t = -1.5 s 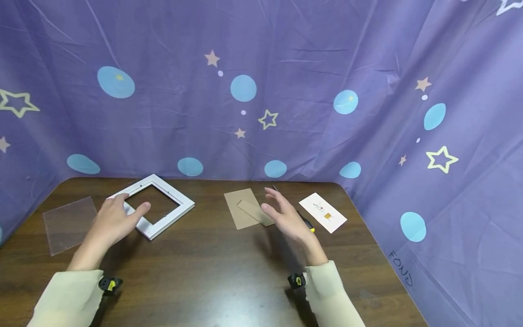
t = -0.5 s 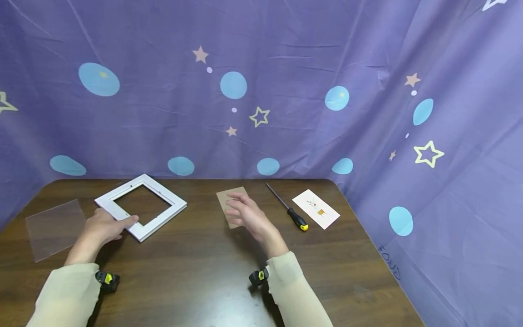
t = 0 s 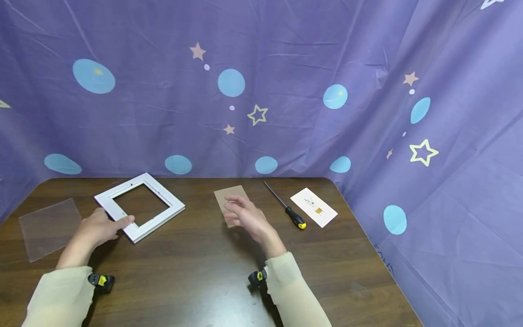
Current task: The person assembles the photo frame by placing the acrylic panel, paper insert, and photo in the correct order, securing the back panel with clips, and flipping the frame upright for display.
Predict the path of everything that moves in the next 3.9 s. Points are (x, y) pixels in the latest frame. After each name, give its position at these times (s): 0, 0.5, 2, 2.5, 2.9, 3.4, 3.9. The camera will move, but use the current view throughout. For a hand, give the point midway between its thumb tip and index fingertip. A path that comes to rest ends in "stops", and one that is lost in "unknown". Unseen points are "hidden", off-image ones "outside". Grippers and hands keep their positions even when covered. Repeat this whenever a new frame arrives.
white photo frame: (140, 205) (151, 210) (182, 219) (189, 219) (196, 219) (203, 222) (207, 224)
brown back panel with stand: (233, 203) (233, 203) (233, 203) (236, 205) (243, 205) (248, 206) (250, 208)
left hand: (117, 221) (120, 215) (153, 220) (161, 220) (167, 221) (174, 222) (178, 223)
right hand: (219, 201) (214, 206) (204, 226) (209, 228) (215, 230) (222, 233) (225, 235)

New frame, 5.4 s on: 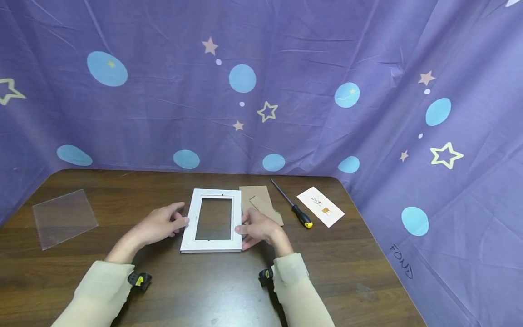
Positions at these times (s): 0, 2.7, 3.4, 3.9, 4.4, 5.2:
clear acrylic panel: (65, 218) hidden (91, 217) (93, 216) (99, 215) (107, 215)

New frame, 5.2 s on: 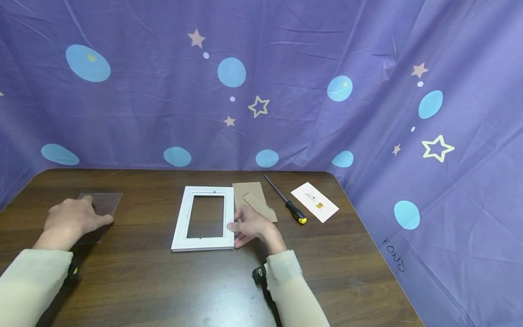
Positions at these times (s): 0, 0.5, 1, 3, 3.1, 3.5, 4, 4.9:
clear acrylic panel: (93, 217) (98, 216) (102, 216) hidden hidden hidden (104, 198) (166, 195)

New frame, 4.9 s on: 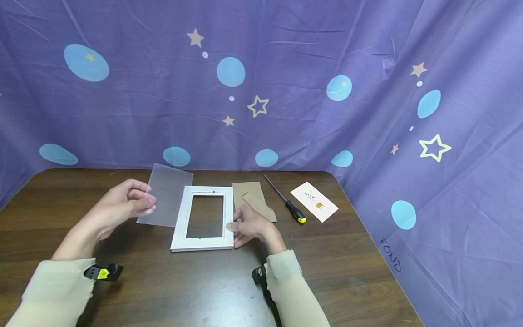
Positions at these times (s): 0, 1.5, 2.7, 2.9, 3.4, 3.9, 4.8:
clear acrylic panel: (165, 195) (203, 213) stops
left hand: (147, 196) (187, 210) (185, 212) (185, 211) (186, 211) (186, 212) (186, 215)

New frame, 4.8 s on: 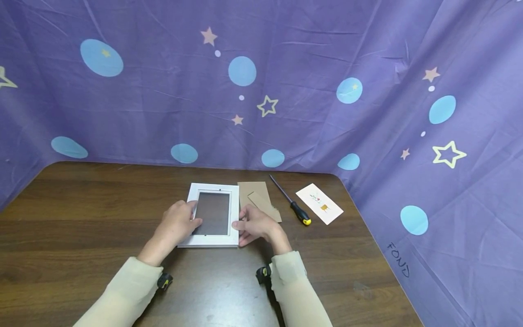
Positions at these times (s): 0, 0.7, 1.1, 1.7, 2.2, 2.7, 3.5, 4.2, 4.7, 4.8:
left hand: (193, 212) (184, 207) (182, 215) stops
right hand: (230, 222) (230, 222) (230, 223) (230, 222) (235, 216) (287, 190) (308, 203) stops

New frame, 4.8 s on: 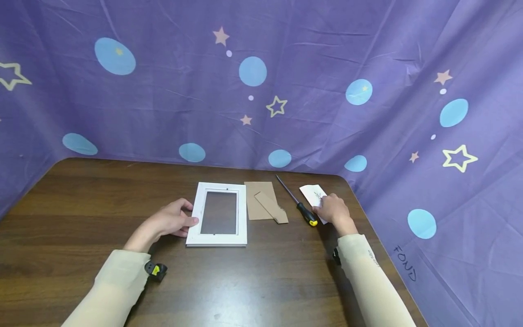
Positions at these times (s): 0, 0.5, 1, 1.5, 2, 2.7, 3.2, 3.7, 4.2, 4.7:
white printed paper insert: (318, 203) (322, 196) (332, 201) (325, 201) (324, 198) (322, 194) (310, 179) (262, 183) (233, 196) (228, 206)
right hand: (312, 206) (318, 198) (320, 204) (318, 207) (317, 205) (325, 187) (311, 180) (262, 185) (236, 196) (234, 201)

